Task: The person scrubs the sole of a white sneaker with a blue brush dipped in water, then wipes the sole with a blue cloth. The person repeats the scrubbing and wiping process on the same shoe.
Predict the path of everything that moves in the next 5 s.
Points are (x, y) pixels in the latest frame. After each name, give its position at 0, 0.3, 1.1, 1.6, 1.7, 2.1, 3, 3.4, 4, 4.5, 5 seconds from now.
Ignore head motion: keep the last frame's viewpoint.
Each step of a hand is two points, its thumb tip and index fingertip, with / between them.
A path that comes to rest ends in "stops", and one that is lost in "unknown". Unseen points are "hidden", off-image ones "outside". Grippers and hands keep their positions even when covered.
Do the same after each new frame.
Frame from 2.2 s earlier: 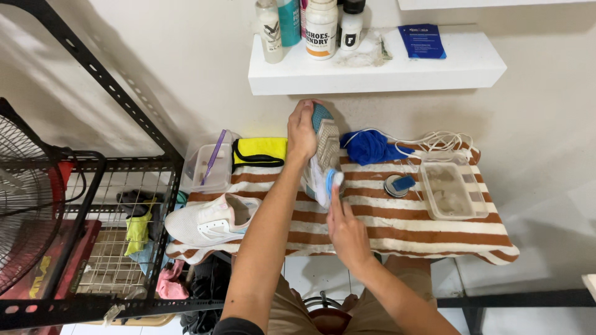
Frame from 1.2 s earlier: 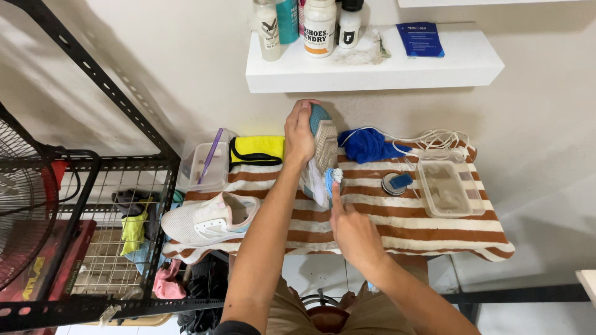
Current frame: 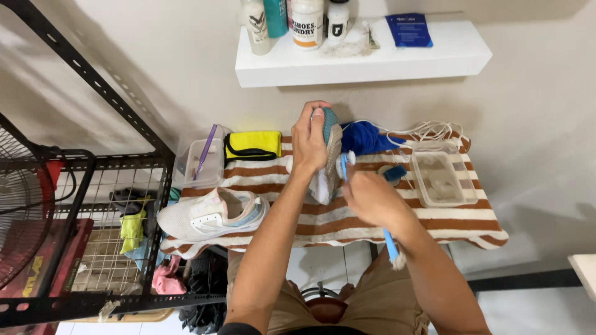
white sneaker with teal and beige sole: (329, 156) (328, 156) (316, 151) (319, 150) (317, 149) (318, 150) (315, 150) (314, 150) (318, 151) stops
long-handled blue brush: (350, 177) (350, 178) (332, 175) (336, 176) (333, 190) (333, 191) (334, 173) (335, 174) (337, 180) (339, 182) (342, 178)
left hand: (317, 115)/(331, 112) (317, 114)/(331, 111) (302, 106)/(317, 104) (309, 103)/(324, 102) (302, 101)/(318, 100) (303, 102)/(319, 101) (298, 106)/(313, 103) (296, 107)/(313, 105) (300, 107)/(315, 105) stops
right hand: (346, 193)/(348, 185) (345, 200)/(349, 196) (332, 216)/(337, 179) (337, 208)/(341, 177) (340, 221)/(337, 192) (329, 224)/(336, 194) (324, 209)/(336, 175) (328, 202)/(338, 175) (328, 207)/(335, 183) (332, 204)/(338, 187) (337, 190)/(342, 179)

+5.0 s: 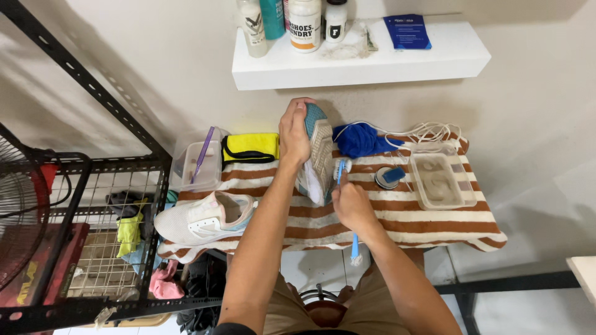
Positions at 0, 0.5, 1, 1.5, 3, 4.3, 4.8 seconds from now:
long-handled blue brush: (341, 181) (337, 174) (338, 180) (342, 185) (336, 178) (339, 193) (338, 195)
right hand: (335, 193)/(341, 182) (331, 198)/(339, 175) (333, 199)/(338, 182) (333, 201)/(334, 200) (328, 199)/(339, 178) (331, 221)/(334, 228) (332, 217)/(334, 218)

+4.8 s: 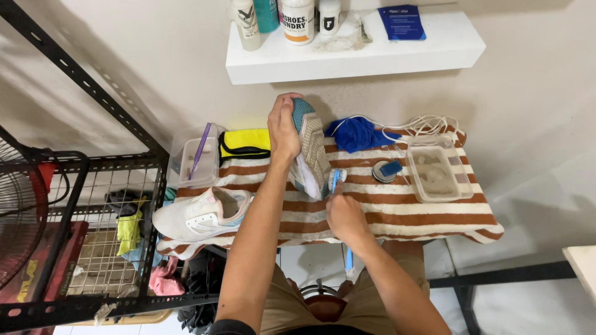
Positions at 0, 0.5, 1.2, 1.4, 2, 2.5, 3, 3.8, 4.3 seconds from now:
long-handled blue brush: (335, 189) (326, 197) (334, 187) (332, 193) (338, 188) (335, 192) (339, 188) (330, 192) (330, 190)
left hand: (289, 105)/(304, 102) (286, 106)/(301, 102) (286, 111)/(302, 106) (290, 113)/(306, 107) (297, 115)/(312, 109) (299, 116)/(315, 110) (299, 115)/(315, 109) (286, 106)/(302, 102) (288, 107)/(304, 103)
right hand: (330, 210)/(331, 212) (319, 220)/(326, 204) (338, 214)/(339, 208) (340, 223)/(340, 211) (342, 216)/(342, 213) (342, 216)/(341, 197) (339, 207)/(343, 206) (327, 214)/(330, 192) (330, 209)/(332, 189)

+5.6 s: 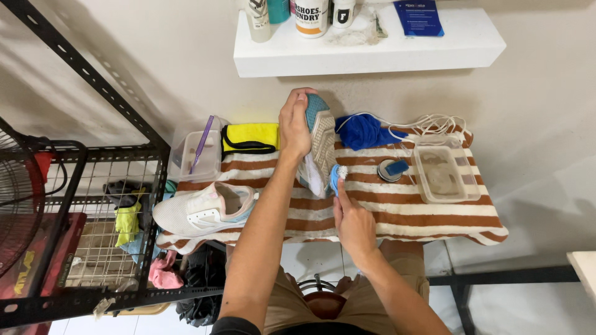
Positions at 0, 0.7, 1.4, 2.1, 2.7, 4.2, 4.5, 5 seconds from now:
long-handled blue brush: (337, 187) (338, 182) (338, 181) (341, 191) (342, 197) (331, 167) (331, 158) (327, 165)
left hand: (302, 102)/(319, 98) (319, 100)/(339, 101) (328, 98)/(349, 100) (330, 97)/(350, 99) (325, 95)/(346, 97) (309, 101)/(328, 99) stops
right hand: (336, 207)/(339, 186) (345, 199)/(331, 186) (344, 202)/(329, 186) (346, 213)/(333, 196) (353, 217)/(334, 200) (328, 193)/(326, 170) (328, 185)/(327, 160) (325, 192)/(320, 170)

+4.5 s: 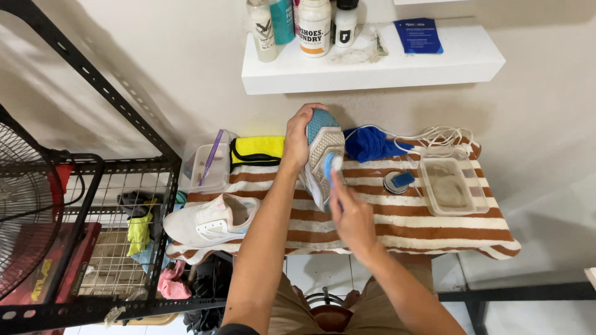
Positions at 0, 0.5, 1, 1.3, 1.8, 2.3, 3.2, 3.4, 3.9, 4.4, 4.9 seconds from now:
white sneaker with teal and beige sole: (323, 157) (323, 158) (324, 162) (325, 160) (325, 162) (331, 159) (330, 167) (334, 163) (332, 164) (331, 160) (329, 165)
long-handled blue brush: (332, 175) (329, 181) (455, 175) (445, 180) (458, 200) stops
blue cloth: (370, 145) (370, 145) (370, 145) (370, 145) (370, 141) (336, 160) (337, 150) (313, 160) (351, 184) (332, 172) (349, 150)
left hand: (311, 117)/(329, 115) (312, 116)/(329, 114) (313, 119)/(330, 120) (319, 118)/(340, 115) (320, 120)/(343, 119) (328, 116)/(349, 118) (333, 117)/(354, 118) (340, 120)/(361, 123) (333, 120)/(355, 121) (332, 119)/(355, 121) (328, 116)/(349, 117)
right hand: (332, 199)/(331, 174) (329, 206)/(324, 185) (458, 192)/(457, 172) (446, 187)/(446, 179) (382, 130)/(382, 126) (324, 196)/(320, 179) (356, 147)/(353, 135) (316, 191)/(304, 184) (368, 181)/(365, 169) (324, 181)/(326, 176) (344, 159)/(342, 147)

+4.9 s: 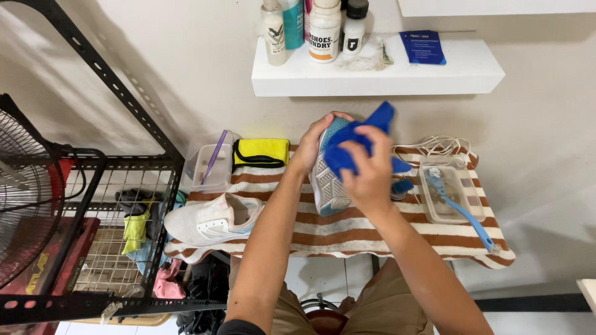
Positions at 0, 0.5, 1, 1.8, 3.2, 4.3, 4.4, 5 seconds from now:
blue cloth: (357, 149) (340, 152) (342, 164) (344, 167) (340, 166) (349, 180) (353, 183) (338, 187)
right hand: (347, 161)/(345, 149) (324, 168)/(328, 160) (329, 164)/(332, 155) (348, 159)/(342, 148) (339, 172)/(338, 166) (349, 179)/(348, 161) (361, 178)/(358, 168) (333, 202)/(332, 193)

